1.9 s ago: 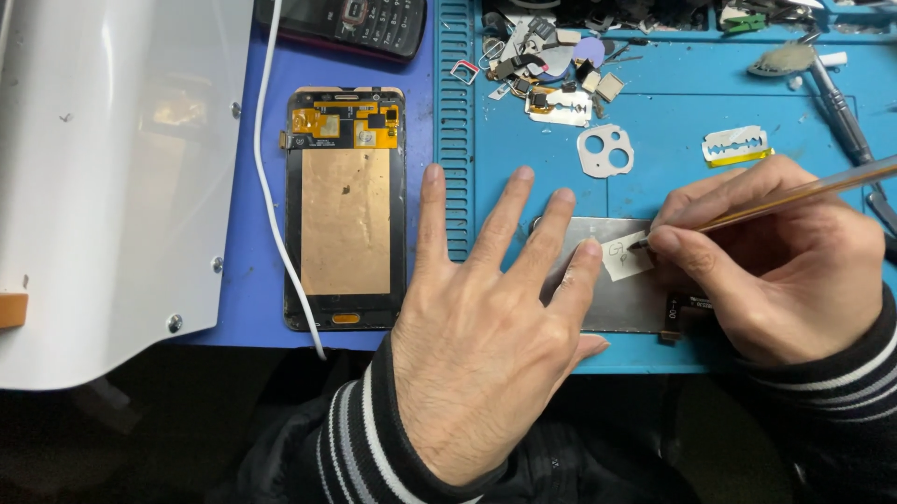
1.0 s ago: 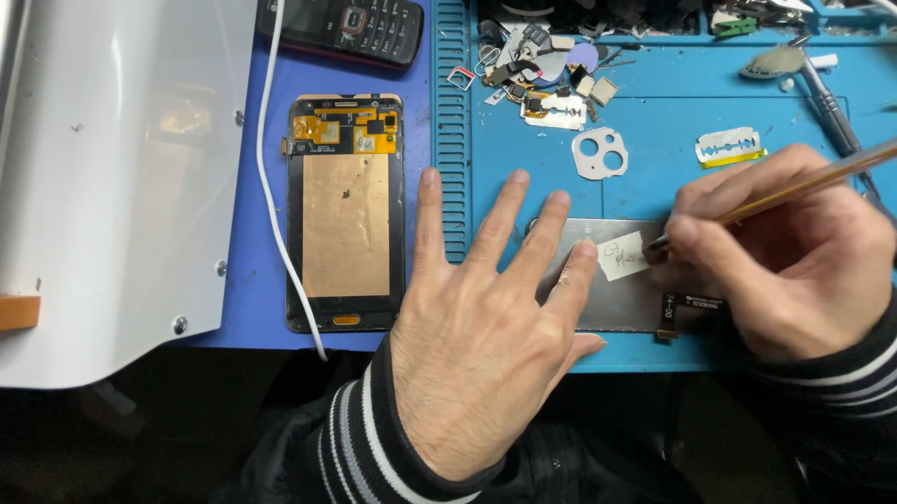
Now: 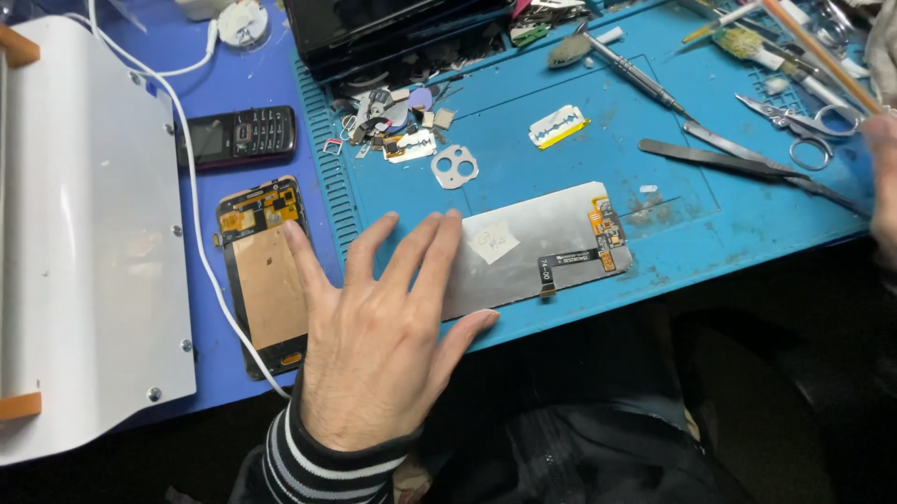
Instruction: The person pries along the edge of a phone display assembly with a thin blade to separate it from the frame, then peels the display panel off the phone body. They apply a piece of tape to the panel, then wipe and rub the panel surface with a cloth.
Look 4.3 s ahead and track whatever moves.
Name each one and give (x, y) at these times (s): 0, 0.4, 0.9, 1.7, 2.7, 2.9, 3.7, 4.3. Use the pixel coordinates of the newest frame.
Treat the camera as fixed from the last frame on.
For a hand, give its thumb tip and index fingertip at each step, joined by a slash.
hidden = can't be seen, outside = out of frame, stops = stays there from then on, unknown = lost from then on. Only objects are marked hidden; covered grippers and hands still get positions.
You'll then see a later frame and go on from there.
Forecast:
phone display panel with tape label: (530, 249) (530, 249) (537, 249) (550, 233) (550, 233) (550, 233) (560, 243) (532, 216)
grey cleaning cloth: (883, 49) (883, 49) (883, 49) (883, 49) outside outside stops
left hand: (497, 318)/(447, 214) (512, 317)/(439, 202) (489, 312)/(462, 222) (494, 305)/(449, 199) (486, 304)/(427, 198) (490, 301)/(437, 177) (505, 305)/(449, 228) (434, 266)/(429, 281)
right hand: (849, 145)/(869, 135) (827, 170)/(817, 159) (583, 210)/(598, 179) (677, 154)/(704, 107) unknown

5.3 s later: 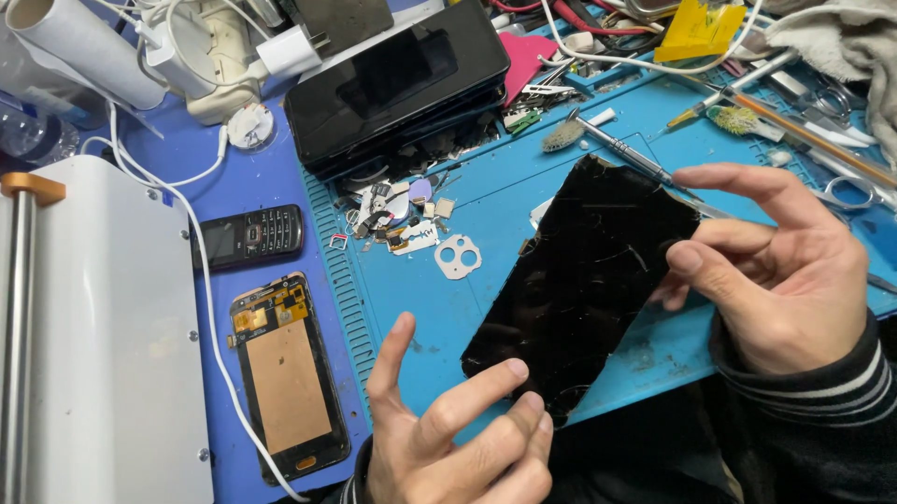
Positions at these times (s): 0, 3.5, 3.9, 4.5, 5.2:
phone display panel with tape label: (582, 287) hidden (616, 377) (566, 341) (557, 320)
left hand: (542, 392)/(548, 435) (395, 378)/(343, 321) (417, 383)/(424, 437) (356, 336)/(360, 359) (366, 354)/(352, 289)

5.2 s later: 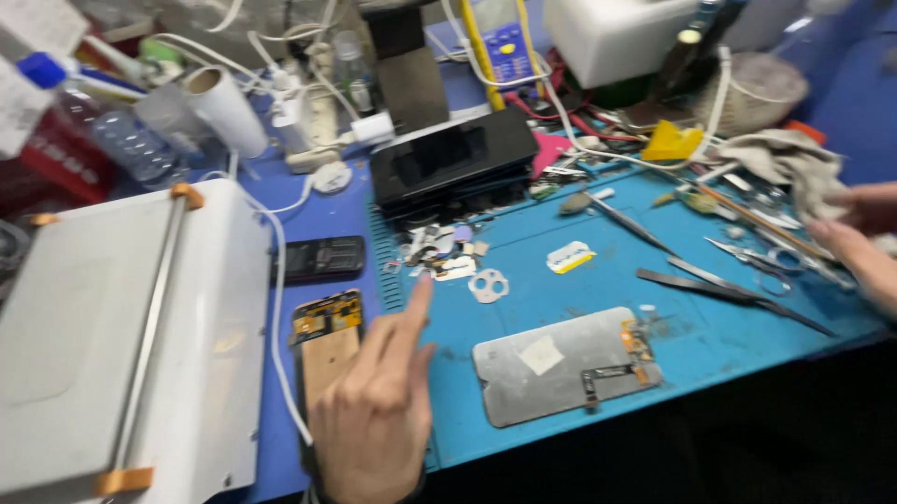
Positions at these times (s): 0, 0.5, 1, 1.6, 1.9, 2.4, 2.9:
grey cleaning cloth: (795, 168) (777, 142) (671, 405) outside outside outside (288, 498)
clear spray bottle: (796, 39) (796, 39) (796, 39) (796, 39) (796, 39) (688, 201) (517, 456)
left hand: (425, 351)/(426, 293) (472, 357)/(459, 303) (585, 503)/(525, 325) (521, 428)/(545, 447) (539, 445)/(535, 436) (506, 434)/(501, 449) (297, 392)/(299, 474)
right hand: (815, 230)/(822, 204) (776, 153)/(807, 129) (699, 413)/(683, 367) (669, 471)/(645, 451) (764, 66)/outside unknown

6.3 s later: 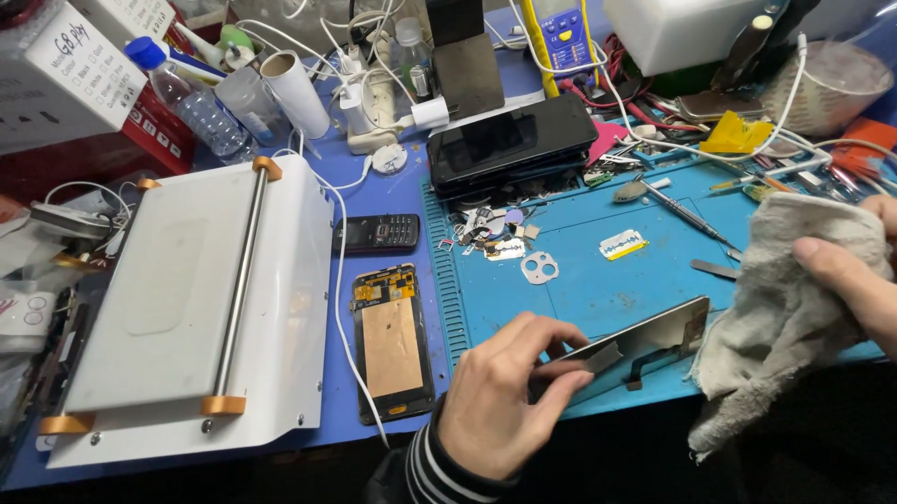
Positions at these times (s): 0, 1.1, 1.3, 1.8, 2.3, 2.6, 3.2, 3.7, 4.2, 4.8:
phone display panel with tape label: (626, 353) (493, 304) (489, 312) (491, 310) (491, 312) (488, 315) (501, 322) (458, 308) (468, 308) (446, 315)
grey cleaning cloth: (785, 308) (589, 386) (596, 380) (588, 399) (587, 404) (584, 419) (580, 393) (563, 403) (564, 386) (554, 384)
left hand: (578, 377)/(581, 346) (506, 324)/(476, 283) (485, 325)/(458, 287) (469, 322)/(452, 285) (475, 325)/(451, 286) (475, 327)/(449, 287) (490, 319)/(476, 290) (461, 306)/(439, 275) (475, 312)/(455, 281) (449, 309)/(412, 275)
right hand: (806, 251)/(840, 250) (582, 370)/(573, 350) (610, 345)/(590, 340) (599, 385)/(574, 364) (592, 389)/(587, 376) (585, 390)/(573, 384) (567, 387)/(572, 393) (543, 393)/(552, 395) (548, 361)/(551, 362) (545, 365)/(545, 358)

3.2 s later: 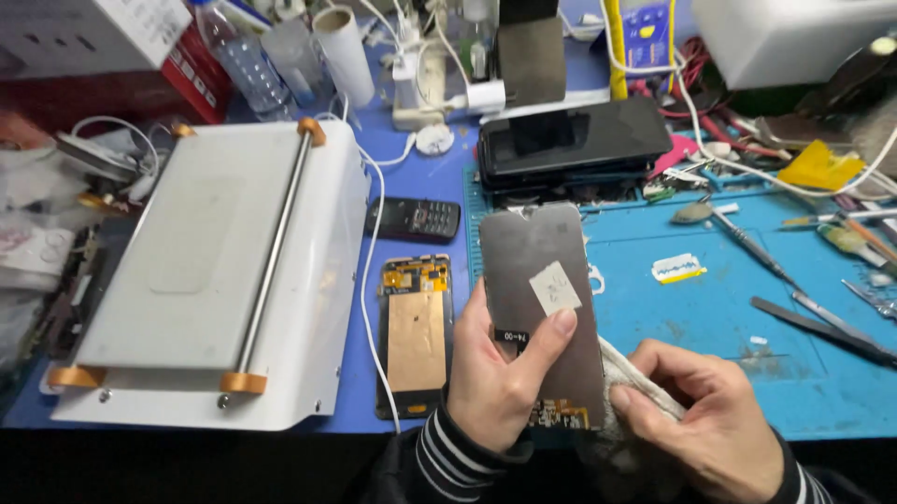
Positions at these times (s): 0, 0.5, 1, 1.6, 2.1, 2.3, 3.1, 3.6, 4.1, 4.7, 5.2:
phone display panel with tape label: (544, 315) (513, 300) (522, 302) (499, 305) (489, 305) (500, 303) (496, 300) (482, 298) (486, 301) (487, 301) (496, 306)
grey cleaning cloth: (634, 409) (619, 418) (624, 401) (612, 397) (614, 396) (615, 387) (610, 393) (601, 396) stops
left hand: (567, 321)/(553, 286) (539, 302)/(514, 262) (555, 311)/(534, 273) (525, 303)/(484, 258) (507, 304)/(473, 271) (524, 308)/(487, 264) (524, 310)/(473, 265) (502, 303)/(464, 264) (514, 308)/(471, 268) (509, 306)/(475, 267) (519, 309)/(490, 278)
right hand: (619, 400)/(624, 407) (598, 405)/(607, 408) (610, 371)/(612, 372) (605, 375)/(605, 368) (635, 360)/(635, 359) (618, 369)/(620, 357) (618, 371)/(617, 361) (605, 386)/(608, 366) (610, 373)/(615, 372) (619, 377)/(614, 371) (601, 380)/(606, 368)

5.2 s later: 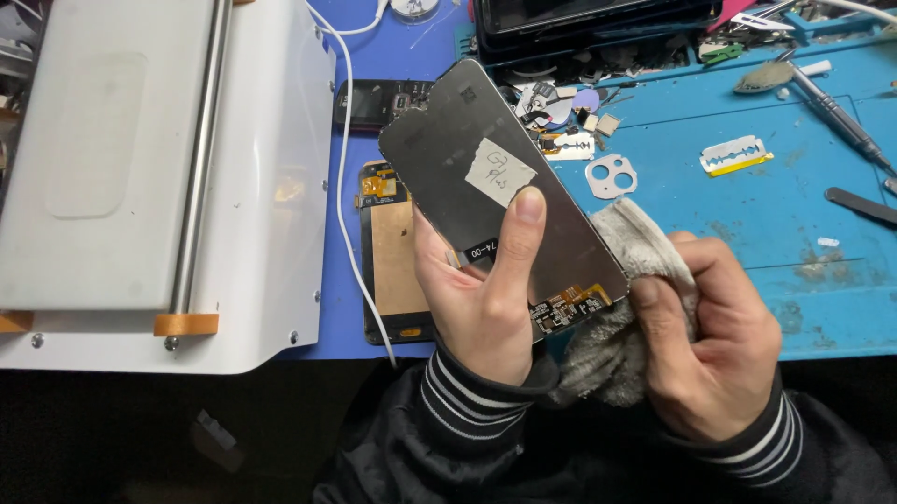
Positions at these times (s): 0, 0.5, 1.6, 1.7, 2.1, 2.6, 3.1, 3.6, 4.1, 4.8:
phone display panel with tape label: (502, 199) (502, 200) (493, 194) (493, 193) (484, 192) (481, 191) (518, 193) (531, 193) (505, 190) (513, 185)
grey cleaning cloth: (626, 305) (628, 311) (627, 304) (625, 308) (629, 303) (637, 308) (639, 332) (644, 317) (622, 333) (654, 302)
left hand: (534, 203)/(495, 160) (529, 202)/(503, 165) (526, 202)/(482, 152) (530, 204)/(484, 151) (515, 198)/(476, 152) (511, 199)/(471, 149) (561, 211)/(523, 156) (571, 204)/(538, 159) (549, 195)/(501, 138) (555, 206)/(520, 147)
right hand: (631, 287)/(638, 273) (646, 296)/(639, 274) (643, 289)/(646, 270) (636, 292)/(638, 271) (650, 289)/(651, 256) (662, 280)/(657, 263) (643, 307)/(646, 306) (636, 294)/(633, 291) (618, 317)/(620, 317) (645, 287)/(645, 263)

